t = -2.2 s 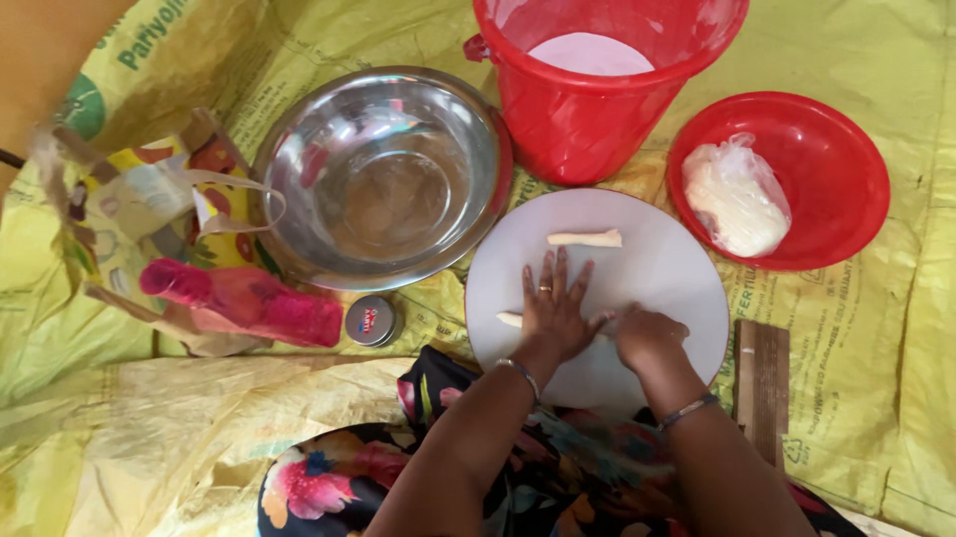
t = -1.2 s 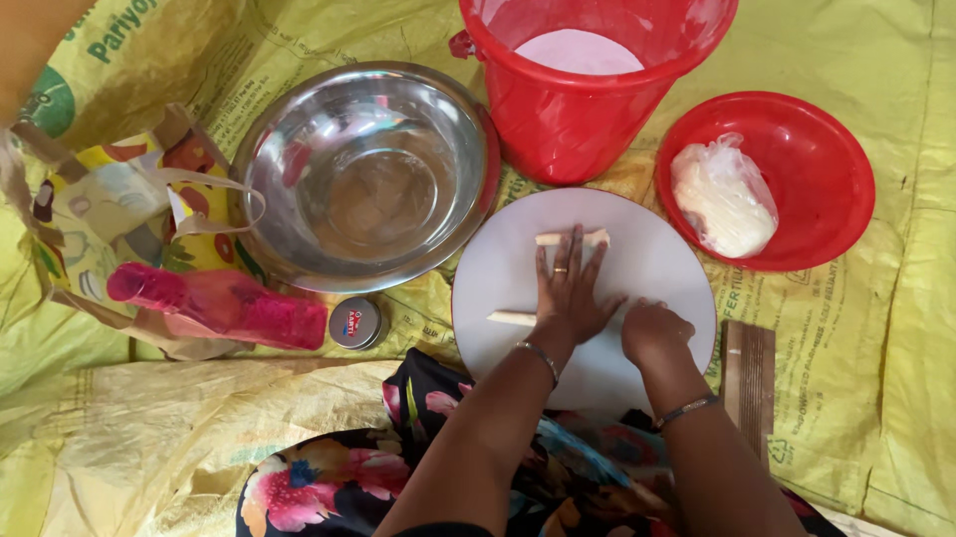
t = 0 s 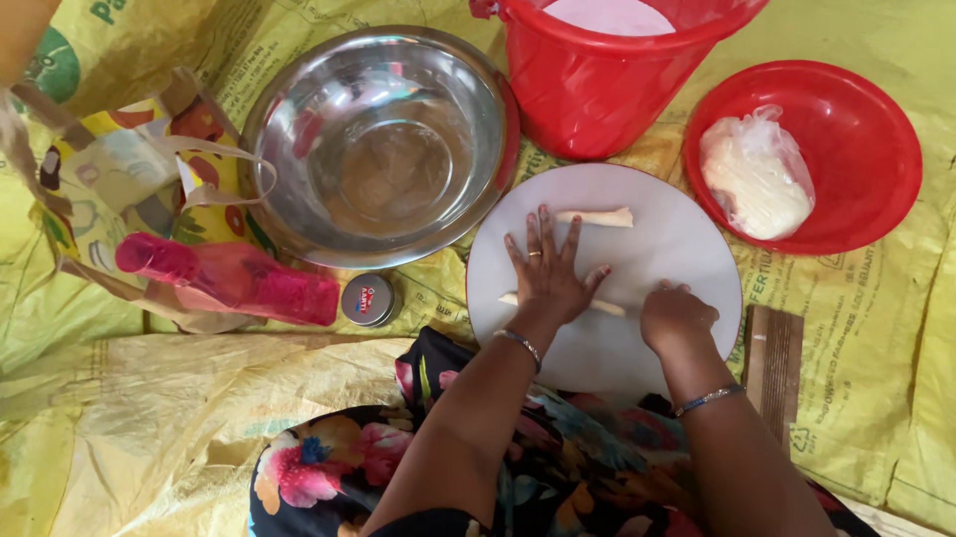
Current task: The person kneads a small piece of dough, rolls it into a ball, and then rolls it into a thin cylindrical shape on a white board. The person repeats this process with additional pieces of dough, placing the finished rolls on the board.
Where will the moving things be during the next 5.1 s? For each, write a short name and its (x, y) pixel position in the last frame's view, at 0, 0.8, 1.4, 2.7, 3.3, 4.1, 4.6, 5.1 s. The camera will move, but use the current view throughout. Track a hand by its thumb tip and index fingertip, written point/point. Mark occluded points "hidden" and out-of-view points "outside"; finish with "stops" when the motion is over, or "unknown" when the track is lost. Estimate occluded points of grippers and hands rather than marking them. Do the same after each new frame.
long thin dough roll: (565, 303) (564, 330) (558, 321) (561, 339) (553, 330) (541, 318) (551, 338) (552, 319)
left hand: (607, 269)/(575, 216) (613, 336)/(585, 275) (567, 297)/(532, 246) (562, 327)/(541, 278) (554, 286)/(527, 240) (560, 286)/(546, 243) (565, 350)/(552, 300) (558, 333)/(547, 316)
right hand: (663, 311)/(664, 293) (660, 318)/(656, 305) (663, 316)/(661, 302) (604, 302)/(627, 274) (561, 282)/(589, 245) (559, 280)/(571, 239) (566, 335)/(572, 291) (568, 336)/(563, 314)

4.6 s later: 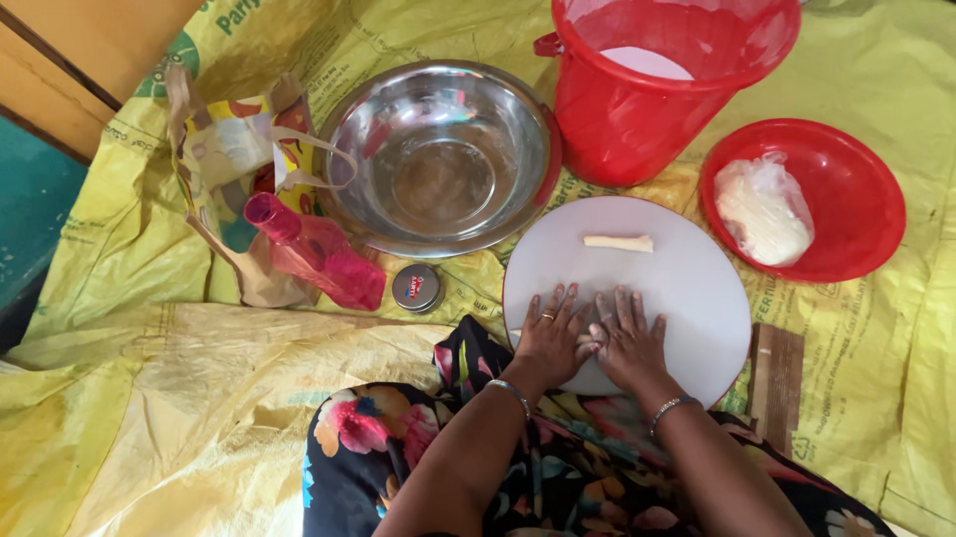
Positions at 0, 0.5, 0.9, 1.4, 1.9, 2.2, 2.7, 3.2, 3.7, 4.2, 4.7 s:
long thin dough roll: (581, 339) (585, 319) (606, 292) (617, 295) (594, 320) (588, 312) (590, 297) (588, 325) (593, 328) (598, 332) (592, 287)
short tapered dough roll: hidden hidden (554, 322) (579, 275) (603, 228) stops
left hand: (595, 348)/(586, 303) (591, 330)/(580, 316) (553, 271)/(559, 274) (610, 232)/(622, 199) (549, 323)/(549, 301) (550, 404)/(544, 381) (587, 497)/(583, 493) (521, 309)/(518, 288) (513, 303)/(511, 281) (513, 331)/(510, 284) (509, 316)/(510, 283)
right hand: (594, 338)/(602, 299) (599, 335)/(595, 316) (604, 298)/(600, 297) (632, 310)/(619, 288) (621, 309)/(615, 284) (606, 295)/(619, 268) (571, 292)/(606, 264) (565, 337)/(571, 305) (563, 272)/(584, 237) (545, 350)/(553, 307) (542, 244)/(561, 211)

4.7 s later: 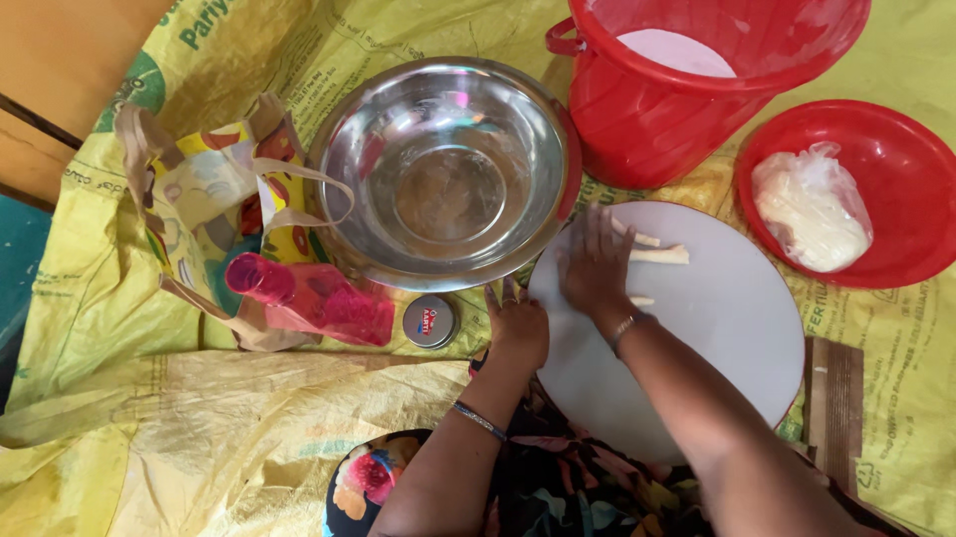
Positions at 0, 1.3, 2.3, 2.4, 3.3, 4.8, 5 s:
long thin dough roll: (621, 300) (614, 318) (620, 309) (622, 315) (615, 294) (616, 339) (619, 352)
left hand: (531, 340)/(529, 300) (532, 335)/(530, 305) (614, 451)/(606, 428) (618, 466)/(613, 447) (619, 504)/(617, 491) (535, 347)/(526, 315) (532, 353)/(524, 316)
right hand: (562, 254)/(581, 215) (594, 282)/(618, 241) (585, 259)/(604, 219) (586, 274)/(598, 231) (573, 241)/(600, 203) (553, 326)/(578, 286) (557, 367)/(579, 319)

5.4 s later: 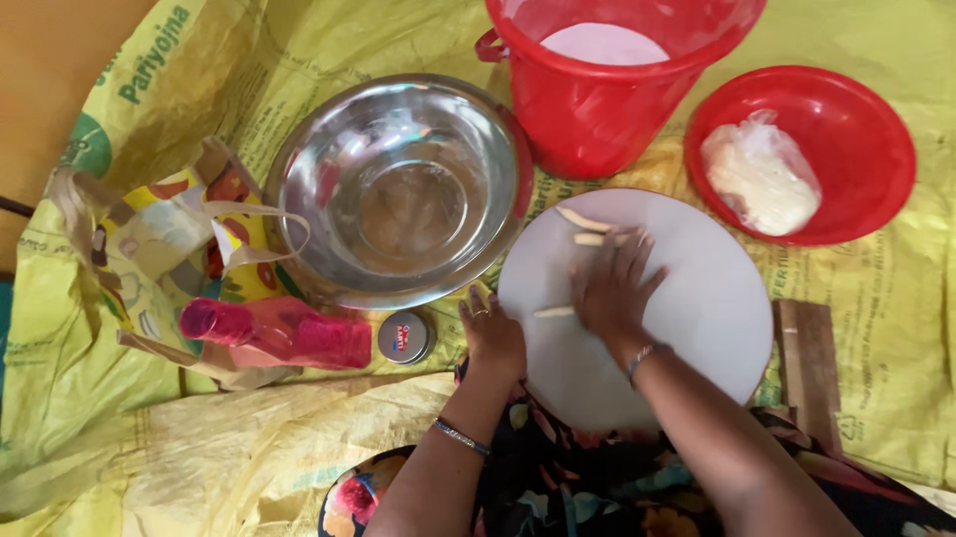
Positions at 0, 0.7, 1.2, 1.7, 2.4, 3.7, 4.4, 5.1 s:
long thin dough roll: (580, 310) (592, 344) (584, 311) (598, 317) (607, 352) (605, 317) (618, 339) (605, 294)
thick dough strip with flared end: (606, 239) (606, 239) (606, 239) (606, 239) (605, 183) (617, 212) stops
left hand: (513, 359)/(500, 327) (515, 364)/(498, 326) (513, 353)/(500, 324) (512, 360)/(500, 324) (512, 343)/(498, 317) (511, 346)/(499, 320) (512, 366)/(501, 315) (510, 337)/(502, 320)
right hand: (575, 271)/(616, 232) (587, 348)/(600, 302) (575, 280)/(613, 244) (573, 311)/(566, 267) (628, 186)/(638, 167) (537, 308)/(548, 257) (560, 359)/(564, 312) (533, 240)/(560, 203)

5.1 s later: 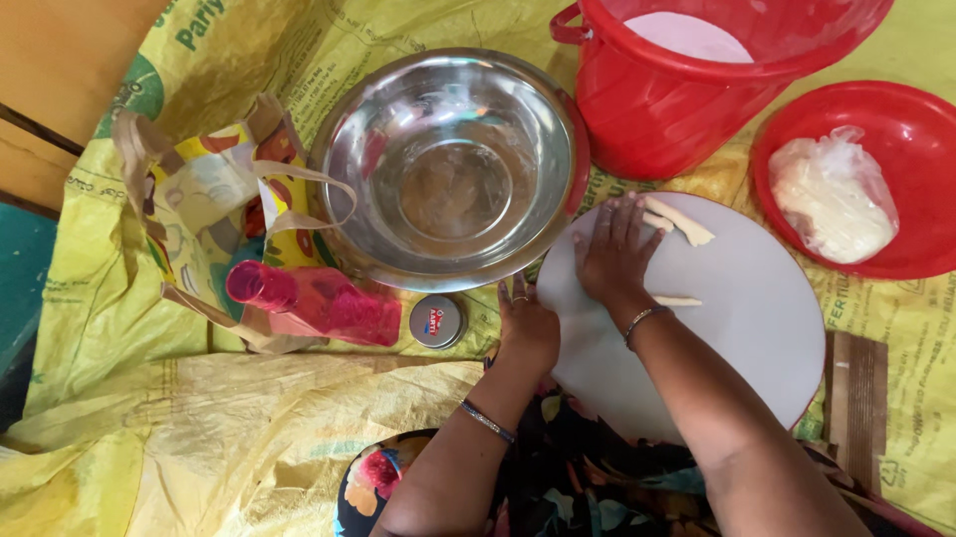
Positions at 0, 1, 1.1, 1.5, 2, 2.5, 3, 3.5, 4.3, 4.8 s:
long thin dough roll: (645, 300) (622, 318) (624, 301) (630, 310) (635, 351) (641, 295) (641, 344) (633, 328) (628, 349) (630, 303)
right hand: (578, 236)/(610, 201) (611, 296)/(663, 263) (618, 260)/(677, 230) (603, 267)/(634, 222) (595, 351)/(616, 305) (590, 229)/(626, 190) (571, 337)/(578, 290) (566, 284)/(594, 245) (573, 356)/(587, 296) (627, 256)/(654, 218)

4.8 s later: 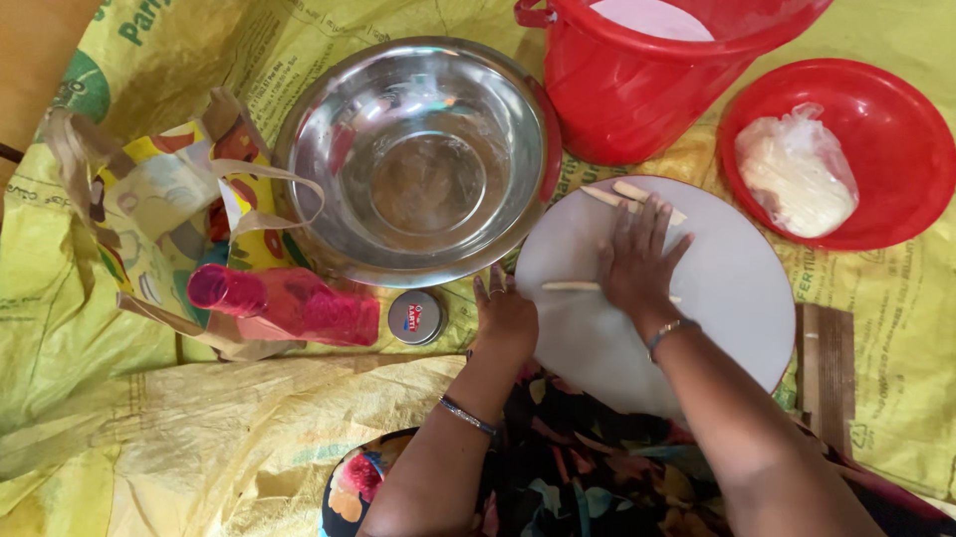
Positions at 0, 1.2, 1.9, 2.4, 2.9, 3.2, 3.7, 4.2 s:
long thin dough roll: (609, 289) (614, 305) (617, 334) (613, 310) (611, 301) (616, 333) (613, 314) (606, 311)
left hand: (523, 317)/(516, 310) (520, 317)/(516, 305) (519, 318)/(516, 306) (521, 319)/(517, 306) (521, 319)/(514, 302) (517, 310)/(514, 302) (517, 307)/(512, 290) (518, 307)/(519, 290)
right hand: (604, 243)/(628, 204) (627, 264)/(673, 231) (613, 322)/(623, 276) (559, 279)/(588, 231) (552, 262)/(564, 217) (559, 335)/(565, 289) (541, 259)/(563, 219) (527, 267)/(544, 228)

